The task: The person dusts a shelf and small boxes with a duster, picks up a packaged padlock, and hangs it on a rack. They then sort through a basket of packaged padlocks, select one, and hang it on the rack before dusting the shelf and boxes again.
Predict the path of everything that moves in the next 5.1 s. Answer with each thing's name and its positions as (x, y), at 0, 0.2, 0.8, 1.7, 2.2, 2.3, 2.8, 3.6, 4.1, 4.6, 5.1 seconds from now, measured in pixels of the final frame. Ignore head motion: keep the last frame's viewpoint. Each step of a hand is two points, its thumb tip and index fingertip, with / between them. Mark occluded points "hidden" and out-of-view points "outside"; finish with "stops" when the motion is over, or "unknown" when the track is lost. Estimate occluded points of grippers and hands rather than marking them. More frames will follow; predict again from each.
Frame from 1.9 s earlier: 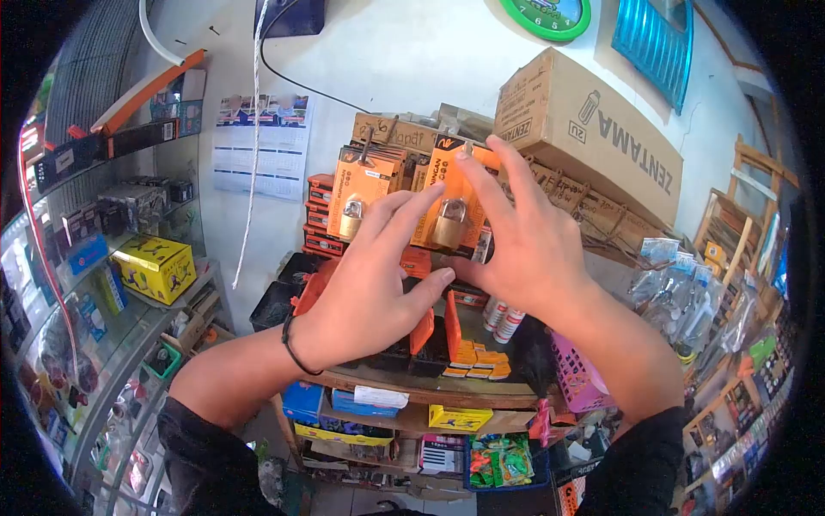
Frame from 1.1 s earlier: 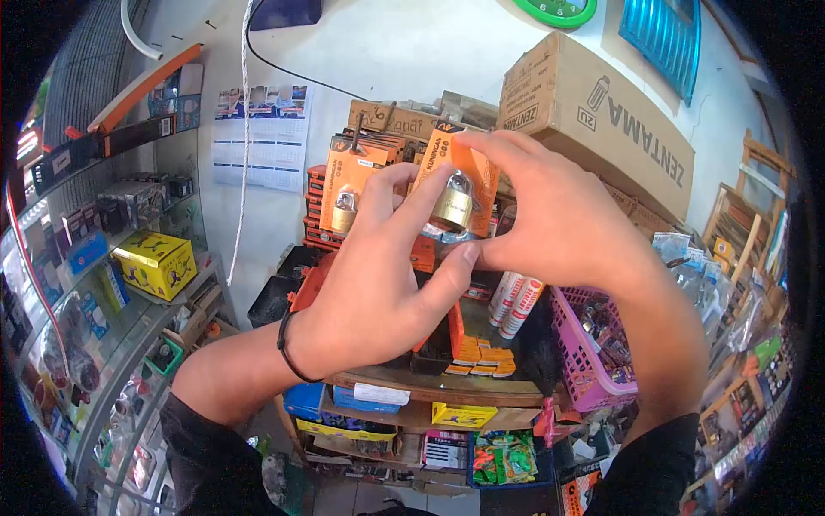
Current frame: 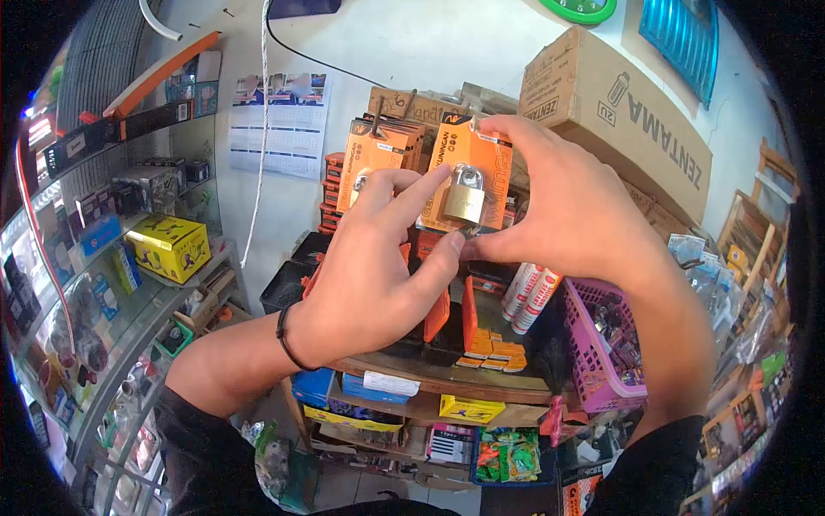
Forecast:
brass padlock on orange card: (467, 181) (471, 184) (459, 212) (443, 176) (451, 177) stops
left hand: (439, 240)/(442, 170) (442, 239)/(444, 171) (440, 270)/(439, 209) (350, 395)/(358, 361) (237, 435)/(244, 402) (199, 447)/(196, 413) outside (647, 446)/(667, 439) (616, 344)/(609, 345) (607, 349)/(603, 350) (610, 361)/(609, 357)
right hand: (490, 230)/(511, 127) (493, 236)/(512, 137) (472, 269)/(491, 183) (458, 212)/(459, 159) (494, 293)/(499, 251) (526, 334)/(534, 301) (657, 410)/(670, 396) (663, 389)/(672, 378) (654, 362)/(657, 358) (647, 371)/(650, 365) (645, 374)/(650, 366)

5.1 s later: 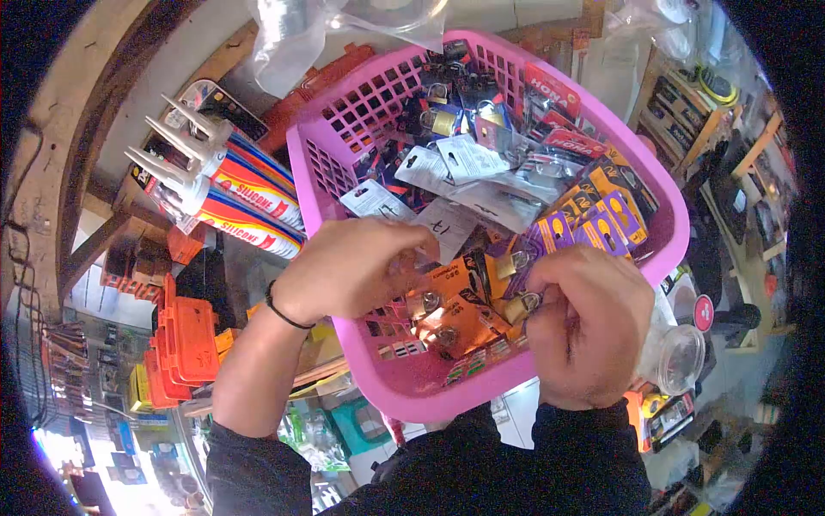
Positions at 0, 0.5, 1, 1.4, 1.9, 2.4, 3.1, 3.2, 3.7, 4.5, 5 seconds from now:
brass padlock on orange card: (447, 289) (447, 289) (445, 312) (348, 250) (325, 447) (315, 478) (282, 472) (283, 472) (278, 469) hidden hidden
black feather duster with pink handle: (394, 430) (394, 430) (394, 430) (394, 430) (394, 430) (394, 430) (278, 345) (279, 341) (288, 354) (304, 444) (302, 441)
left hand: (418, 275)/(423, 254) (425, 275)/(429, 253) (453, 305)/(459, 290) (256, 284)/(257, 274) (294, 440)/(295, 434) (279, 461)/(301, 467) (247, 464)/(266, 461) (248, 466)/(267, 459) (245, 466)/(258, 455) (215, 464)/(217, 449) (220, 458)/(219, 441)
right hand: (530, 314)/(543, 278) (541, 296)/(552, 285) (551, 285)/(557, 274) (546, 281)/(551, 269) (559, 265)/(561, 252) (472, 420)/(504, 414) (364, 393)/(375, 376) (361, 386)/(374, 371) (367, 389)/(373, 393) (380, 464)/(383, 456) (379, 463)/(383, 454)

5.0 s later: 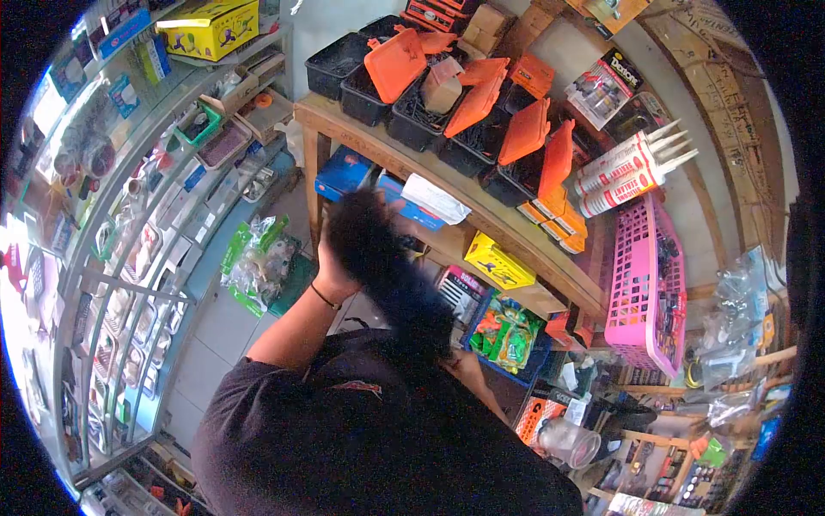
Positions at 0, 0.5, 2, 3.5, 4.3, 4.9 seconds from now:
brass padlock on orange card: hidden (360, 244) (355, 235) (367, 240) (380, 231) (423, 222)
black feather duster with pink handle: (393, 281) (411, 270) (415, 262) (421, 265) (422, 263) (409, 289)
left hand: (330, 205)/(380, 196) (329, 202)/(379, 194) (315, 197)/(375, 187) (332, 202)/(383, 196) (348, 198)/(403, 194) (378, 192)/(428, 194)

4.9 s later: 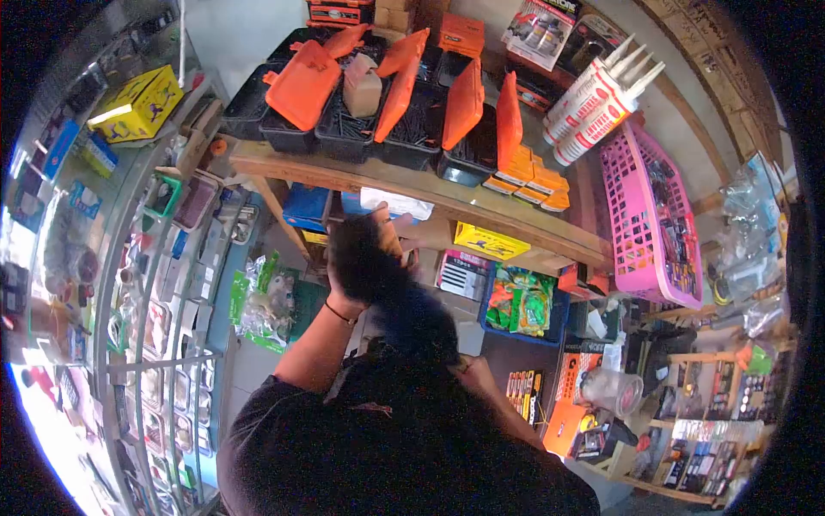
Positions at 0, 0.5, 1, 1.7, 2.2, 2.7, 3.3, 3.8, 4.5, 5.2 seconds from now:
brass padlock on orange card: (383, 236) (395, 235) (467, 236) (567, 240) (596, 228) (589, 222) (581, 217) (584, 221) (589, 223) (582, 221)
black feather duster with pink handle: (397, 299) (403, 304) (438, 283) (521, 263) (542, 255) (541, 259) (551, 254) (544, 253) (513, 256) (543, 259)
left hand: (328, 223)/(381, 205) (347, 221)/(398, 207) (422, 204)/(479, 208) (567, 201)/(596, 211) (599, 189)/(623, 216) (602, 189)/(628, 216) (578, 180)/(605, 199) (587, 186)/(611, 206) stops
right hand: (449, 365)/(454, 360) (453, 368)/(456, 362) (467, 364)/(468, 358) (504, 353)/(506, 352) (509, 338)/(508, 347) (522, 342)/(521, 357) (517, 336)/(515, 347) (512, 337)/(510, 344) (513, 340)/(513, 358) (515, 341)/(516, 354)

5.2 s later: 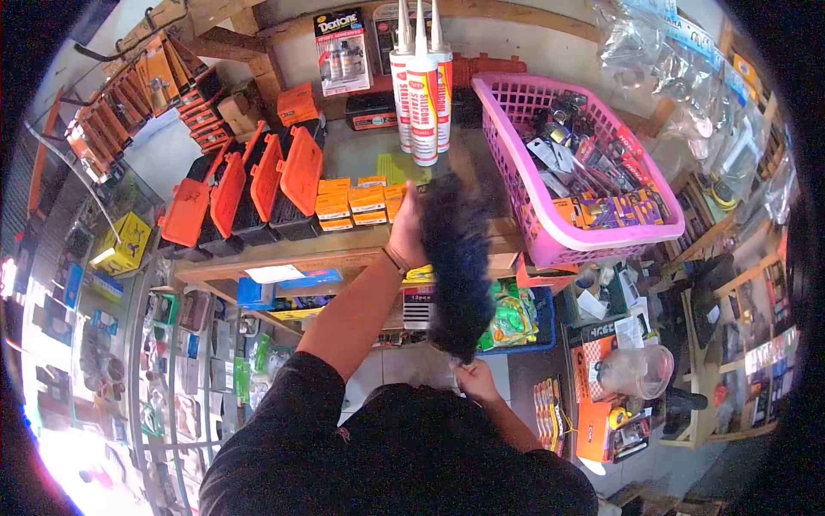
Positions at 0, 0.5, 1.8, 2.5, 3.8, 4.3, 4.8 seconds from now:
black feather duster with pink handle: (458, 268) (474, 265) (457, 263) (421, 276) (456, 272) (485, 264) (476, 262)
left hand: (408, 180)/(463, 188) (410, 183)/(462, 189) (419, 179)/(470, 185) (413, 181)/(463, 183) (413, 178)/(466, 184) (417, 178)/(471, 183) (427, 177)/(474, 184)
right hand: (454, 363)/(461, 375) (456, 361)/(460, 373) (451, 358)/(455, 365) (453, 357)/(458, 363) (465, 364)/(474, 381) stops

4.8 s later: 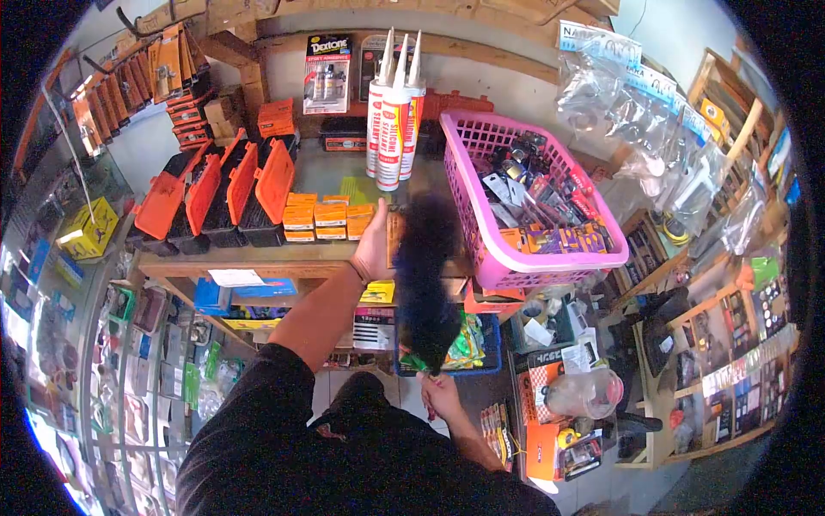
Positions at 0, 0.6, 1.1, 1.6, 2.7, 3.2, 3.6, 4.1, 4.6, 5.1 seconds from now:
black feather duster with pink handle: (427, 284) (427, 286) (427, 284) (427, 282) (410, 287) (417, 288) (402, 290) (389, 298) (388, 292) (374, 297)
left hand: (388, 200)/(429, 210) (373, 203)/(416, 212) (371, 200)/(417, 207) (371, 201)/(420, 210) (372, 205)/(414, 208) (370, 210)/(416, 217) (376, 202)/(423, 215) (372, 201)/(423, 210) (384, 203)/(428, 214) (386, 205)/(431, 221)
right hand: (416, 378)/(426, 395) (409, 380)/(417, 396) (409, 377)/(417, 390) (413, 375)/(423, 393) (419, 376)/(430, 397) (411, 380)/(421, 399) (417, 379)/(424, 394) (410, 383)/(420, 395) (408, 374)/(413, 387) (400, 386)/(408, 404)

